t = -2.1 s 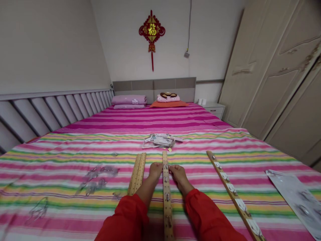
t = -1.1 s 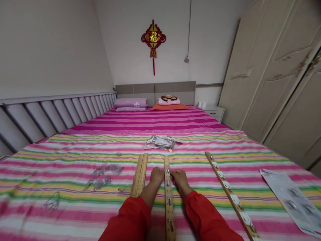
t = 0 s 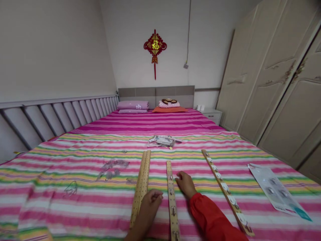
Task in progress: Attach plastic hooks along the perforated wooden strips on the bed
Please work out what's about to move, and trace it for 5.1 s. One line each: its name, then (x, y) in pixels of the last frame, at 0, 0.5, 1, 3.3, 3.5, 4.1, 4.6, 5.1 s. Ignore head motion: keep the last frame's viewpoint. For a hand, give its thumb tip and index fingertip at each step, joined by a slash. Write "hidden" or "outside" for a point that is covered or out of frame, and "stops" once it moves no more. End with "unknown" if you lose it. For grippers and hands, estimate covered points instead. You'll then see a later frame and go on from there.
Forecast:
clear plastic adhesive hook: (130, 179) (130, 179) (130, 179) (130, 179) (130, 179) (128, 181) (135, 180) (159, 181)
left hand: (162, 194)/(162, 195) (141, 197)/(142, 198) (124, 186)/(123, 184) (123, 188)/(123, 184) (122, 186)/(121, 182) (128, 179)/(128, 179) (131, 178)/(133, 178) (154, 181)/(156, 180)
right hand: (178, 178)/(176, 176) (174, 169)/(172, 166) (179, 164)/(179, 168) (172, 139)/(172, 138) (173, 146)/(172, 147) (177, 187)/(177, 188) (166, 191)/(168, 194) (169, 189)/(170, 195)

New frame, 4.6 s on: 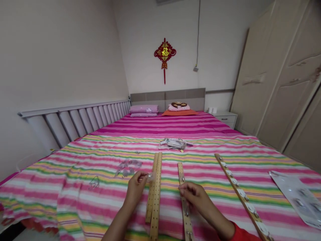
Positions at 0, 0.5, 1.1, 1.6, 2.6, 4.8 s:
clear plastic adhesive hook: (149, 177) (173, 180) (184, 183) (184, 171) (182, 168) (217, 160)
left hand: (147, 175)/(148, 176) (168, 179)/(169, 178) (182, 189)/(182, 189) (180, 167)/(179, 171) (179, 166)/(178, 167) (176, 188)/(176, 184)
right hand: (179, 189)/(181, 193) (182, 187)/(183, 194) (185, 187)/(187, 192) (187, 169)/(190, 175) (181, 163)/(184, 170) unknown

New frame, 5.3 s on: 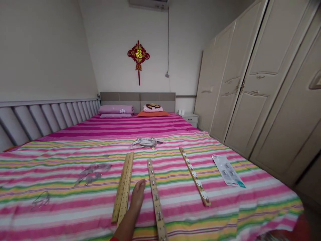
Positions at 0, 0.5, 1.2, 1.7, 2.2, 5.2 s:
perforated wooden strip: hidden hidden (188, 174) (188, 176) (180, 166) (180, 166)
perforated wooden strip: (127, 187) (127, 187) (127, 187) (127, 187) (129, 193) (148, 176)
left hand: (144, 182)/(145, 180) (145, 182)/(145, 180) (144, 182)/(145, 180) (145, 182)/(146, 180) (119, 193)/(119, 192) (91, 176)/(89, 176)

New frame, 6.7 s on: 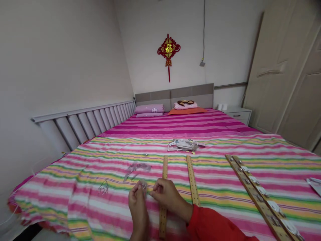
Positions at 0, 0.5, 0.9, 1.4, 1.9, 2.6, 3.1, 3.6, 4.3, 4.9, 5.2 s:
clear plastic adhesive hook: (144, 187) (145, 187) (157, 189) (180, 207) (193, 214) (204, 228) outside (205, 228) outside outside outside
left hand: (139, 184)/(139, 184) (138, 186)/(138, 185) (141, 184)/(141, 183) (141, 185)/(139, 189) (138, 185)/(135, 184) (191, 231)/(199, 229) outside/(211, 236) (203, 240)/(199, 239) outside (199, 232)/(199, 239) (198, 232)/(197, 240)
right hand: (152, 193)/(154, 193) (152, 191)/(151, 192) (162, 187)/(164, 190) (185, 206)/(190, 212) (198, 213)/(204, 223) (212, 227)/(218, 239) outside (214, 239)/outside outside (211, 239)/outside outside

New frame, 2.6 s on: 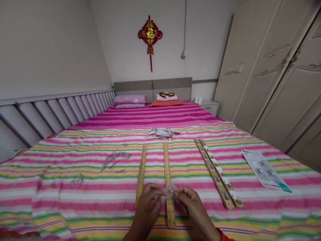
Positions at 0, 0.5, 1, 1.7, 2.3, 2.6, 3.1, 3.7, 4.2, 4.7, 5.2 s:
clear plastic adhesive hook: (169, 192) (170, 203) (170, 192) (174, 205) (172, 206) stops
left hand: (160, 197)/(165, 194) (166, 203)/(173, 197) (167, 200)/(165, 201) (171, 205)/(167, 209) (166, 197)/(166, 202) (166, 197)/(165, 203) (167, 198)/(165, 204) (165, 199)/(164, 204) (167, 198)/(164, 203) (169, 195)/(166, 202) (170, 194)/(166, 202)
right hand: (174, 190)/(178, 197) (173, 200)/(178, 206) (175, 198)/(174, 203) (182, 200)/(180, 201) (174, 199)/(176, 204) (174, 202)/(175, 205) (173, 201)/(175, 206) (172, 201)/(176, 206) (172, 197)/(176, 210) stops

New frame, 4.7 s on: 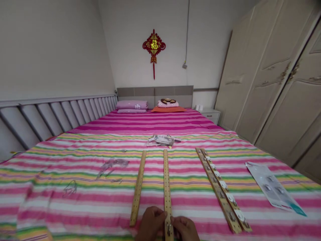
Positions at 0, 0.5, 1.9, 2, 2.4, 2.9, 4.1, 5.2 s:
clear plastic adhesive hook: (116, 181) (116, 181) (118, 182) (118, 182) (117, 181) (116, 180) (170, 201) (169, 203)
left hand: (168, 210)/(164, 219) (169, 210)/(165, 219) (119, 185)/(119, 183) (120, 184)/(121, 182) (117, 182)/(117, 184) (113, 180)/(114, 182) (164, 190)/(168, 176) (167, 197)/(165, 197)
right hand: (170, 215)/(175, 230) (172, 215)/(176, 231) (176, 210)/(175, 218) (176, 210)/(175, 216) (173, 208)/(171, 212) (173, 210)/(172, 217) (174, 198)/(175, 204) (173, 201)/(174, 205)

